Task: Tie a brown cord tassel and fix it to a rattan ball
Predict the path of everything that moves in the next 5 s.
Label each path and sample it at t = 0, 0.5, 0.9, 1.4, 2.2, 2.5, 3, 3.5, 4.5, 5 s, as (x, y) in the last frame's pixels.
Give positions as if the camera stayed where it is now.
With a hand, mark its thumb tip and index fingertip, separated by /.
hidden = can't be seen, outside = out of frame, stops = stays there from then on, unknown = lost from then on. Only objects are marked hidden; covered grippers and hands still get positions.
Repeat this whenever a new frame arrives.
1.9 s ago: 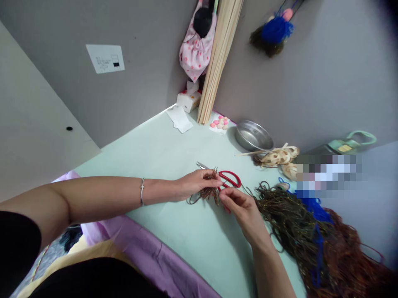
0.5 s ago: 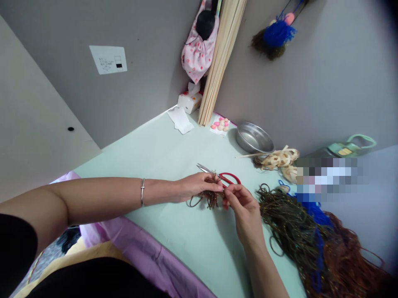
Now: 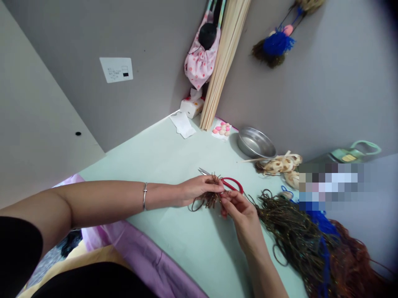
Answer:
left hand: (229, 189)/(222, 188) (226, 186)/(220, 187) (229, 196)/(224, 196) (226, 198)/(222, 195) (229, 187)/(222, 187) (229, 197)/(225, 194) (227, 200)/(223, 195) (227, 196)/(223, 193) (230, 198)/(226, 198) (228, 199)/(224, 198)
right hand: (222, 197)/(222, 196) (217, 201)/(219, 207) (226, 196)/(226, 209) (223, 197)/(222, 196) (227, 194)/(228, 195) (227, 196)/(229, 199) (224, 197)/(223, 197) (224, 195)/(222, 197) (229, 194)/(228, 203) (226, 197)/(228, 195)

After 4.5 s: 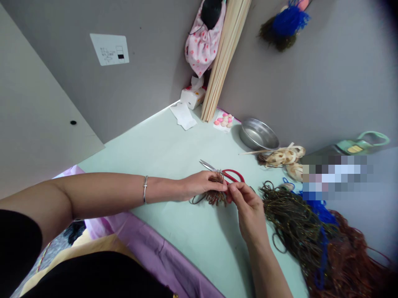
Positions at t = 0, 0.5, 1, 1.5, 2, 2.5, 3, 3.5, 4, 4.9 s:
left hand: (232, 189)/(228, 189) (230, 190)/(227, 189) (228, 182)/(226, 185) (235, 188)/(227, 189) (238, 193)/(227, 193) (235, 187)/(227, 188) (232, 187)/(227, 186) (231, 189)/(226, 188) (231, 193)/(226, 189) (231, 187)/(227, 188)
right hand: (231, 185)/(230, 194) (228, 188)/(230, 187) (228, 189)/(231, 188) (225, 189)/(227, 195) (230, 188)/(233, 191) (245, 182)/(238, 180) (237, 185)/(233, 185) (230, 188)/(230, 185) (229, 187)/(229, 200) (232, 185)/(227, 192)

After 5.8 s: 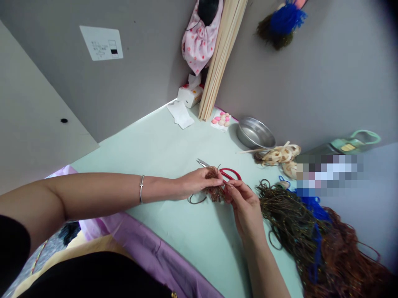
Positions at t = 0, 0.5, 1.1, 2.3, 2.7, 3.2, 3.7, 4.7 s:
brown cord tassel: (215, 185) (214, 189) (213, 189) (212, 184) (214, 185) (216, 181) (216, 183) (215, 197)
left hand: (228, 180)/(221, 182) (226, 188)/(223, 189) (224, 189)/(221, 188) (223, 184)/(220, 183) (232, 184)/(222, 185) (229, 175)/(225, 177) (227, 187)/(224, 179) (228, 202)/(225, 202)

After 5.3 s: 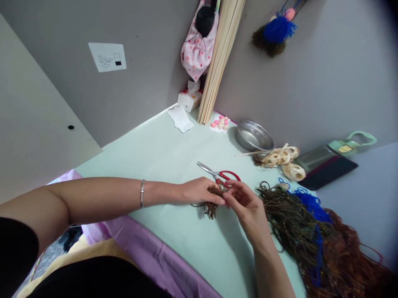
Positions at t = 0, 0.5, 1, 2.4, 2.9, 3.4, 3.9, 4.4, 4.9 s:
brown cord tassel: (213, 199) (215, 196) (214, 189) (216, 191) (216, 191) (215, 192) (217, 187) (216, 188) (216, 192)
left hand: (227, 204)/(225, 203) (228, 200)/(226, 199) (229, 187)/(219, 186) (229, 193)/(223, 190) (228, 191)/(222, 189) (226, 194)/(221, 192) (232, 186)/(226, 185) (229, 188)/(223, 184) (228, 192)/(224, 189)
right hand: (228, 191)/(229, 182) (243, 184)/(242, 179) (230, 188)/(228, 193) (231, 187)/(231, 192) (227, 190)/(226, 196) (224, 192)/(227, 191) (226, 189)/(230, 187) (227, 189)/(228, 188) (229, 188)/(226, 195)

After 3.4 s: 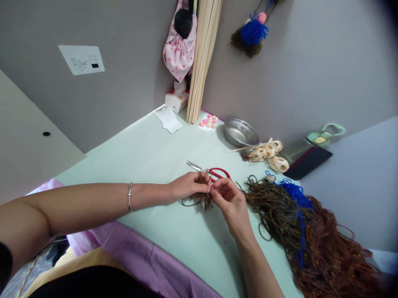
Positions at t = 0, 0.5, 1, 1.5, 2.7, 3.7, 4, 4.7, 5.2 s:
left hand: (213, 190)/(209, 189) (218, 182)/(212, 182) (216, 185)/(211, 181) (215, 188)/(211, 186) (215, 183)/(210, 183) (216, 181)/(210, 182) (214, 176)/(208, 177) (213, 175)/(206, 175) (216, 181)/(209, 183)

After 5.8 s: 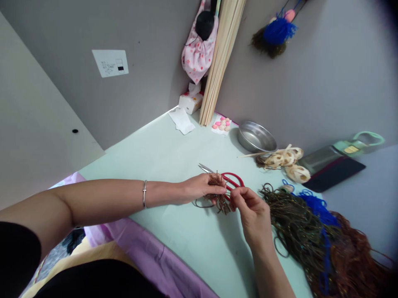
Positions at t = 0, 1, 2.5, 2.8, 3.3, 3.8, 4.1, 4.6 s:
brown cord tassel: (218, 192) (218, 195) (217, 195) (217, 192) (218, 194) (216, 189) (213, 184) (217, 193)
left hand: (234, 191)/(225, 189) (230, 197)/(224, 191) (227, 196)/(223, 193) (230, 192)/(224, 192) (233, 196)/(226, 191) (230, 189)/(223, 188) (228, 182)/(222, 182) (230, 194)/(223, 191)
right hand: (231, 190)/(232, 198) (228, 193)/(227, 194) (222, 194)/(226, 197) (224, 193)/(226, 195) (227, 192)/(229, 194) (227, 191)/(227, 195) (222, 194)/(224, 193) (230, 190)/(228, 201)

